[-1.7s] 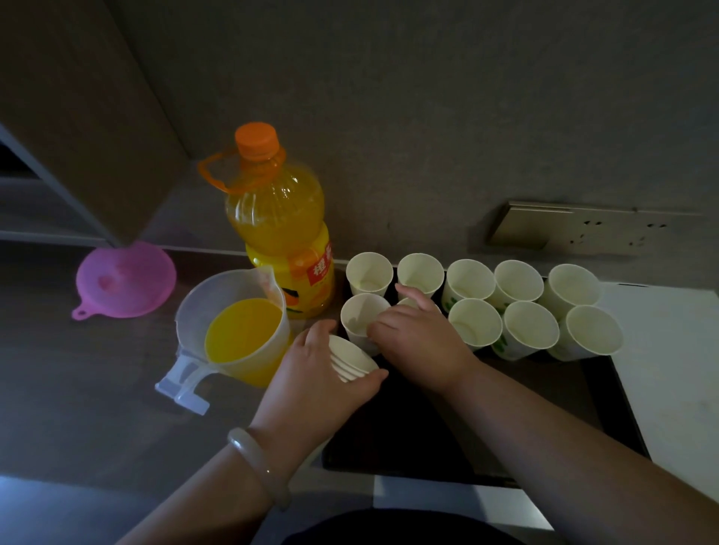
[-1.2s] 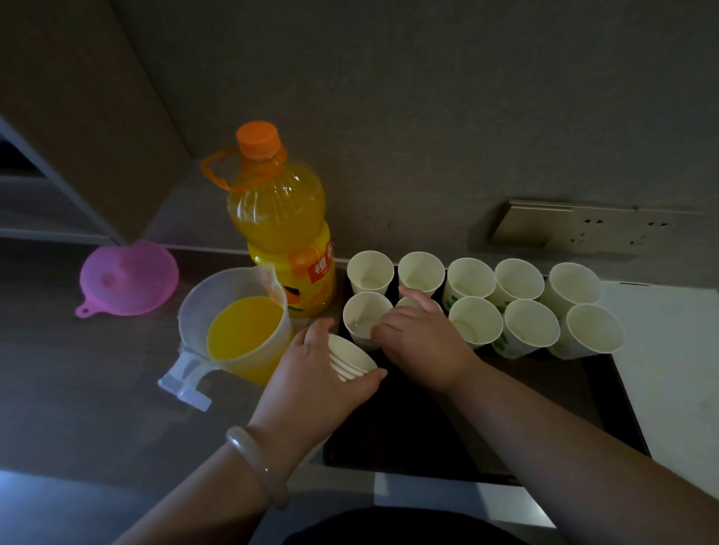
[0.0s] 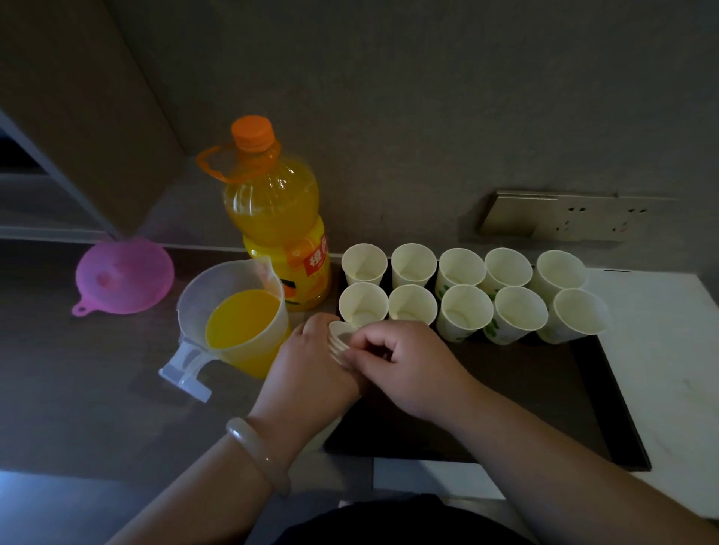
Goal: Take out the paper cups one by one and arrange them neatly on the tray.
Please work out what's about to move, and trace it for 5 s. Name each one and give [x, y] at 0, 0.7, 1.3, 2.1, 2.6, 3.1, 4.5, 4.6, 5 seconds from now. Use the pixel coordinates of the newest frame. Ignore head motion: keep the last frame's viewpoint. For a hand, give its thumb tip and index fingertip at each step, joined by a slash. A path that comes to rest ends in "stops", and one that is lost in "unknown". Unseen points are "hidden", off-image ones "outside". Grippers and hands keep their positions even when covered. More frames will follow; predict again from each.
stack of white paper cups: [339, 346] [328, 374] [322, 361] [311, 379] [304, 378] [303, 375] [332, 375] [333, 376] [329, 381]
white paper cup: hidden [353, 346] [336, 357] [370, 323] [361, 354] stops
left hand: [360, 358]/[345, 321] [372, 388]/[338, 334] [346, 378]/[335, 344] [349, 388]/[317, 352] [341, 381]/[308, 345] [340, 382]/[308, 345] [377, 388]/[333, 333] [378, 388]/[334, 334] [374, 394]/[332, 342]
right hand: [341, 351]/[341, 361] [361, 331]/[357, 347] [335, 359]/[332, 366] [388, 330]/[389, 329] [375, 385]/[367, 384] [372, 392]/[362, 387] [421, 375]/[426, 387] [420, 379]/[423, 390] [421, 386]/[421, 394]

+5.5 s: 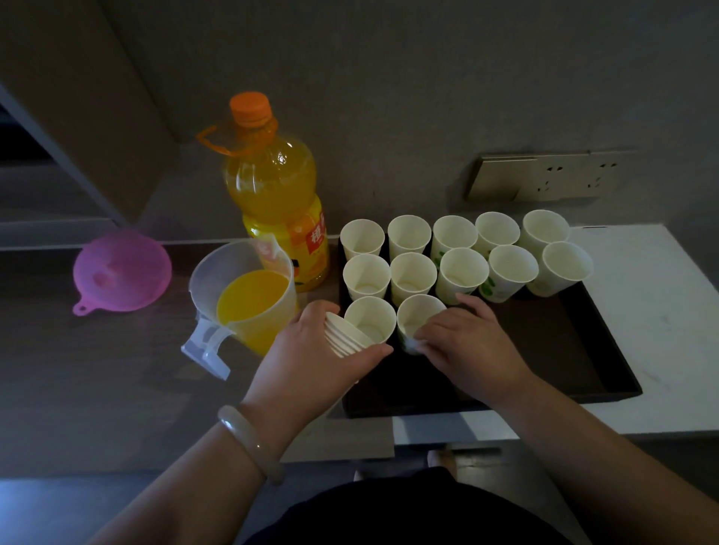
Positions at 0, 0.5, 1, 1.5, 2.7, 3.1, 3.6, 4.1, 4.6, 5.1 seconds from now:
stack of white paper cups: [344, 336] [366, 328] [410, 324] [435, 323] [447, 309] [448, 303] [432, 312] [430, 303] [439, 310] [449, 312]
white paper cup: [419, 320] [430, 315] [441, 310] [453, 304] stops
white paper cup: hidden hidden hidden hidden hidden hidden [498, 247] [482, 291] [473, 308] [475, 311]
left hand: [389, 343]/[341, 299] [400, 346]/[375, 300] [427, 331]/[411, 300] [466, 338]/[434, 304] [476, 322]/[452, 288] [477, 312]/[450, 284] [467, 313]/[427, 276] [462, 302]/[421, 269] [474, 309]/[428, 276] [487, 311]/[436, 275]
right hand: [424, 343]/[422, 344] [372, 317]/[367, 324] [431, 307]/[427, 318] [453, 319]/[453, 334] [464, 304]/[466, 310] [470, 295]/[466, 299] [532, 234]/[530, 233] [497, 305]/[490, 302] [490, 333]/[483, 326] [495, 335]/[485, 332]

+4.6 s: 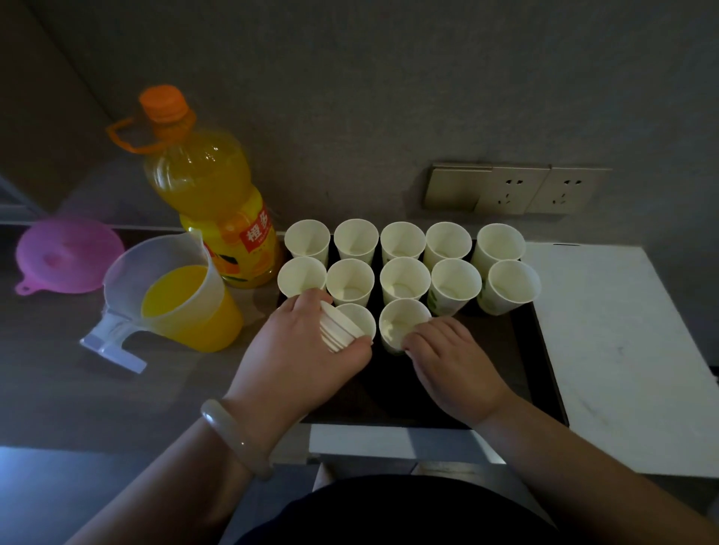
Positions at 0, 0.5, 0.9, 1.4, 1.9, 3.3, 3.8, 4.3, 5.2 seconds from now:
stack of white paper cups: [337, 328] [348, 330] [360, 330] [373, 334] [386, 326] [421, 335] [443, 334] [448, 349] [451, 318]
white paper cup: hidden hidden hidden [390, 313] [468, 313] [463, 331] hidden hidden hidden
left hand: [369, 331]/[336, 290] [383, 334]/[345, 290] [398, 337]/[359, 289] [412, 346]/[375, 284] [431, 344]/[385, 281] [463, 359]/[410, 279] [466, 353]/[447, 308] [481, 379]/[455, 321] [487, 336]/[453, 284]
right hand: [412, 351]/[407, 344] [415, 355]/[407, 350] [410, 311]/[401, 298] [406, 302]/[399, 319] [480, 324]/[478, 332] [472, 337]/[461, 312] [467, 321]/[461, 333] [462, 349]/[458, 350] [466, 303]/[474, 323]

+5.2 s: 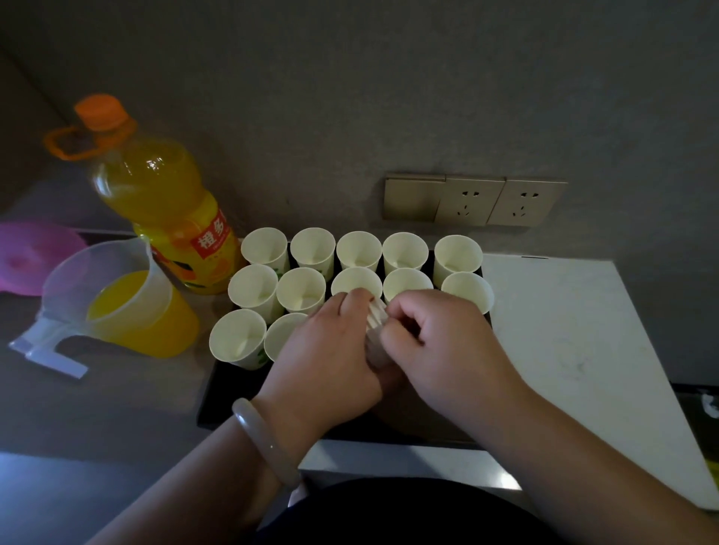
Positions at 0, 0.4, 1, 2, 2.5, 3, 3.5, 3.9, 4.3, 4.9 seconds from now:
stack of white paper cups: [375, 331] [357, 321] [373, 315] [392, 335] [356, 337] [369, 335] [379, 348] [378, 354] [382, 359] [386, 362]
white paper cup: hidden [467, 273] [465, 336] [472, 346] stops
white paper cup: hidden hidden hidden hidden [446, 341] [459, 392] [465, 398] [473, 396] [473, 399] hidden
left hand: [409, 351]/[381, 297] [394, 336]/[355, 274] [410, 330]/[370, 265] [421, 351]/[398, 292] [397, 351]/[354, 293] [409, 350]/[365, 288] [420, 366]/[375, 300] [420, 370]/[375, 303] [425, 377]/[379, 307] [412, 381]/[391, 345]
right hand: [383, 317]/[390, 338] [480, 280]/[490, 290] [476, 356]/[483, 368] [412, 328]/[405, 347] [467, 350]/[467, 354] [471, 414]/[477, 426] [478, 422]/[476, 430] [487, 422]/[485, 430] [487, 428]/[486, 433] [394, 368]/[394, 378]

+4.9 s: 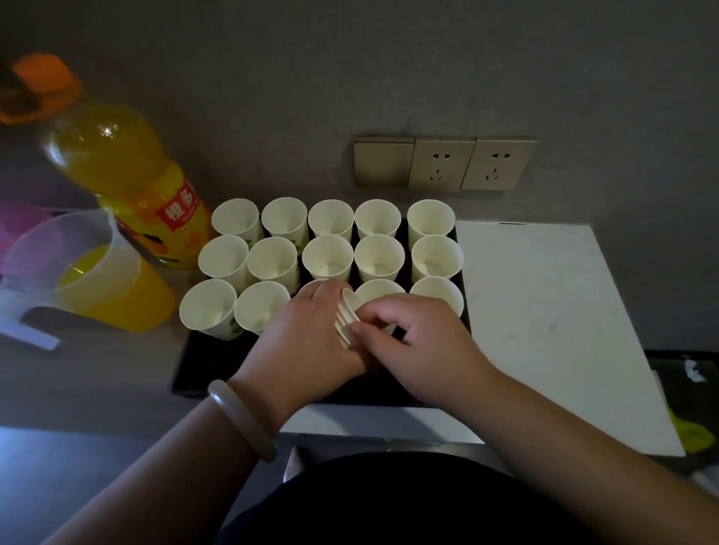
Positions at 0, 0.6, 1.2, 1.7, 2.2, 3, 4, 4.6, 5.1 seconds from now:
stack of white paper cups: [347, 320] [293, 301] [306, 317] [307, 320] [305, 329] [292, 317] [267, 315] [238, 313] [198, 295]
white paper cup: hidden [376, 331] [378, 353] [375, 356] hidden hidden hidden [396, 349] [396, 349]
white paper cup: hidden hidden hidden hidden hidden hidden hidden [257, 285] [282, 336]
left hand: [372, 337]/[353, 305] [332, 316]/[290, 260] [348, 341]/[305, 274] [348, 348]/[306, 275] [329, 354]/[317, 270] [315, 339]/[303, 265] [294, 335]/[274, 265] [256, 328]/[247, 273] [215, 303]/[198, 254]
right hand: [350, 323]/[352, 335] [388, 342]/[392, 351] [389, 380]/[397, 387] [386, 389]/[393, 391] [306, 335]/[306, 346] [298, 321]/[302, 337] [275, 309]/[273, 324] [286, 269]/[281, 274] [293, 353]/[290, 353]

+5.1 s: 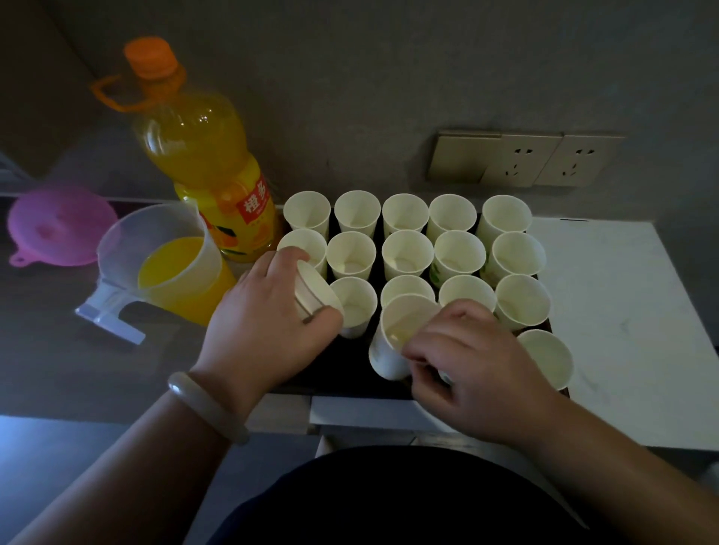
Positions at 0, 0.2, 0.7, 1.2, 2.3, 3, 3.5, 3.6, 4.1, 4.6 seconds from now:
stack of white paper cups: [313, 292] [315, 298] [321, 305] [329, 316] [269, 306] [276, 325] [269, 345] [272, 350] [294, 352] [290, 356]
white paper cup: [401, 335] [397, 349] [401, 357] [399, 356] hidden hidden hidden [384, 343] hidden hidden
white paper cup: hidden hidden hidden hidden [345, 336] [338, 353] stops
left hand: [335, 301]/[309, 250] [335, 312]/[313, 256] [340, 320]/[319, 261] [346, 333]/[327, 272] [301, 324]/[266, 250] [304, 354]/[281, 273] [291, 375]/[274, 303] [292, 379]/[279, 308] [305, 381]/[303, 315] [301, 381]/[302, 317]
right hand: [418, 352]/[413, 352] [412, 378]/[410, 379] [422, 382]/[425, 390] [398, 381]/[401, 367] [355, 352]/[352, 357] [359, 374]/[365, 384] [354, 346]/[353, 330] [360, 329]/[360, 311] [322, 376]/[335, 316] [325, 382]/[342, 315]

